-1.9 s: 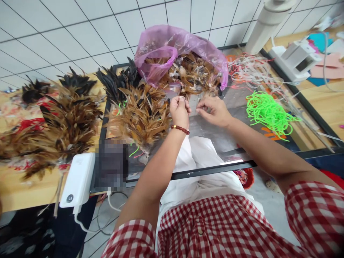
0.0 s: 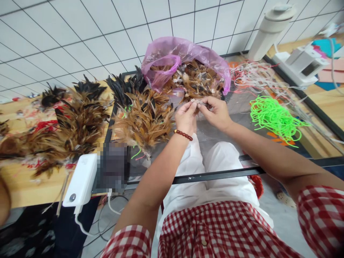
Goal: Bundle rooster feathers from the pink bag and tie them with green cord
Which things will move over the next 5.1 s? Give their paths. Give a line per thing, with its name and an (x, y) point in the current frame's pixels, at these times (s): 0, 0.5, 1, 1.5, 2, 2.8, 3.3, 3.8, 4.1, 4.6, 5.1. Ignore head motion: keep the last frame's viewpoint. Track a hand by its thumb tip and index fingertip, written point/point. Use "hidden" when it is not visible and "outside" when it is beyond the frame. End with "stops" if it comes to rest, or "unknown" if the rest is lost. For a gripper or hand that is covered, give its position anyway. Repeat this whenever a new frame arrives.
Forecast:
small bunch of brown feathers: (196, 105) (195, 107) (200, 107) (202, 107) (201, 107) (202, 108) (189, 105) (195, 105) (199, 107) (193, 106) (200, 107)
left hand: (197, 99)/(195, 100) (197, 100)/(195, 104) (202, 101)/(200, 102) (206, 101)/(202, 107) (205, 100)/(202, 105) (206, 102)/(206, 105) (193, 98)/(192, 103) (198, 98)/(196, 102) (201, 102)/(198, 101) (193, 98)/(193, 103) (202, 103)/(202, 107)
right hand: (197, 104)/(198, 107) (200, 101)/(201, 105) (199, 107)/(203, 97) (204, 100)/(200, 98) (204, 101)/(199, 99) (202, 103)/(203, 107) (211, 99)/(208, 100) (200, 102)/(202, 106) (199, 103)/(202, 110) (204, 103)/(205, 98) (202, 105)/(201, 104)

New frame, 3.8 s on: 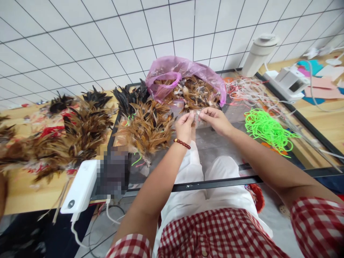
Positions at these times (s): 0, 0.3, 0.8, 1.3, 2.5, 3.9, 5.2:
small bunch of brown feathers: (193, 116) (197, 118) (192, 117) (198, 118) (191, 116) (196, 119) (203, 119)
left hand: (197, 110)/(195, 114) (199, 113)/(197, 112) (192, 109)/(192, 114) (201, 115)/(201, 118) (194, 111)/(195, 115) (200, 112)/(199, 116) (205, 118)/(204, 121)
right hand: (199, 114)/(201, 118) (198, 115)/(201, 121) (202, 115)/(203, 110) (200, 116)/(200, 115) (205, 112)/(201, 113) (198, 124)/(194, 123) (205, 111)/(205, 105)

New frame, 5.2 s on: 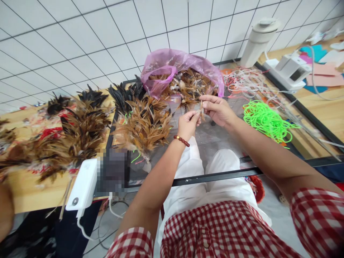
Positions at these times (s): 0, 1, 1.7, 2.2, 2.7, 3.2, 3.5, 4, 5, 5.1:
small bunch of brown feathers: (200, 114) (200, 116) (197, 116) (197, 113) (198, 113) (190, 110) (190, 111) (193, 112) (200, 115) (201, 115)
left hand: (202, 112)/(201, 116) (202, 115)/(202, 119) (196, 108)/(197, 111) (200, 109)/(199, 115) (201, 111)/(201, 116) (194, 107)/(193, 113) (194, 105)/(193, 112) (196, 105)/(196, 110) (203, 109)/(203, 110) (204, 108)/(204, 113)
right hand: (201, 106)/(201, 99) (203, 108)/(202, 103) (199, 113)/(201, 111) (197, 111)/(198, 107) (199, 109)/(197, 106) (206, 102)/(203, 105) (206, 111)/(205, 114) (195, 106)/(199, 107) (199, 107)/(199, 110) (199, 107)/(199, 109)

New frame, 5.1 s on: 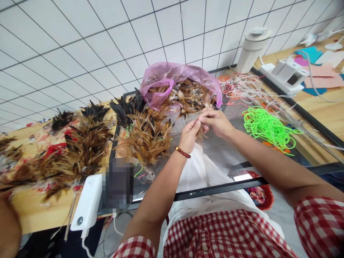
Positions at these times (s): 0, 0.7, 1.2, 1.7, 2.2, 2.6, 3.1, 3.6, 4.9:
small bunch of brown feathers: (200, 126) (197, 123) (196, 125) (195, 125) (189, 121) (189, 122) (193, 125) (201, 130) (188, 126)
left hand: (203, 121)/(204, 124) (200, 121)/(200, 128) (201, 119)/(200, 126) (197, 117)/(196, 124) (190, 116)/(191, 121) (190, 116)/(191, 119) (195, 119)/(194, 120) (205, 123)/(204, 128) (187, 115)/(188, 119)
right hand: (198, 120)/(199, 120) (201, 113)/(201, 115) (217, 106)/(211, 107) (212, 105)/(205, 107) (197, 113)/(198, 110) (194, 124)/(201, 117) (194, 124)/(199, 117) (197, 123)/(199, 125) (198, 120)/(204, 124)

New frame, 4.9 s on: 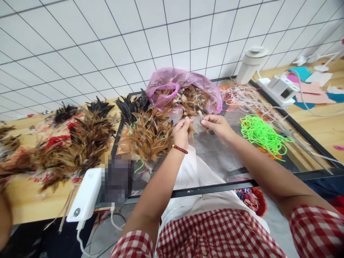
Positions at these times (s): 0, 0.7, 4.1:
small bunch of brown feathers: (190, 127) (197, 128) (190, 124)
left hand: (190, 116)/(191, 121) (201, 121)/(200, 126) (193, 118)/(194, 124)
right hand: (200, 121)/(205, 126) (200, 121)/(199, 120) unknown

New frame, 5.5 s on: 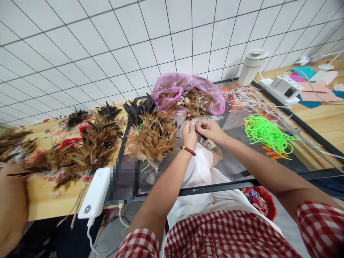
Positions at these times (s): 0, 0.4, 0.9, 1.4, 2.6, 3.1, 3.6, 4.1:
small bunch of brown feathers: (192, 127) (194, 124) (200, 127) (202, 129) hidden (188, 126) (189, 127) (189, 124)
black feather: (197, 128) (196, 124) (200, 135) (202, 138) hidden (194, 132) stops
left hand: (193, 121)/(196, 123) (194, 121)/(197, 126) (205, 121)/(203, 128) (205, 120)/(204, 126) unknown
right hand: (194, 126)/(200, 130) (196, 122)/(199, 120) (201, 124)/(200, 121) (201, 120)/(204, 121) (183, 122)/(181, 121) unknown

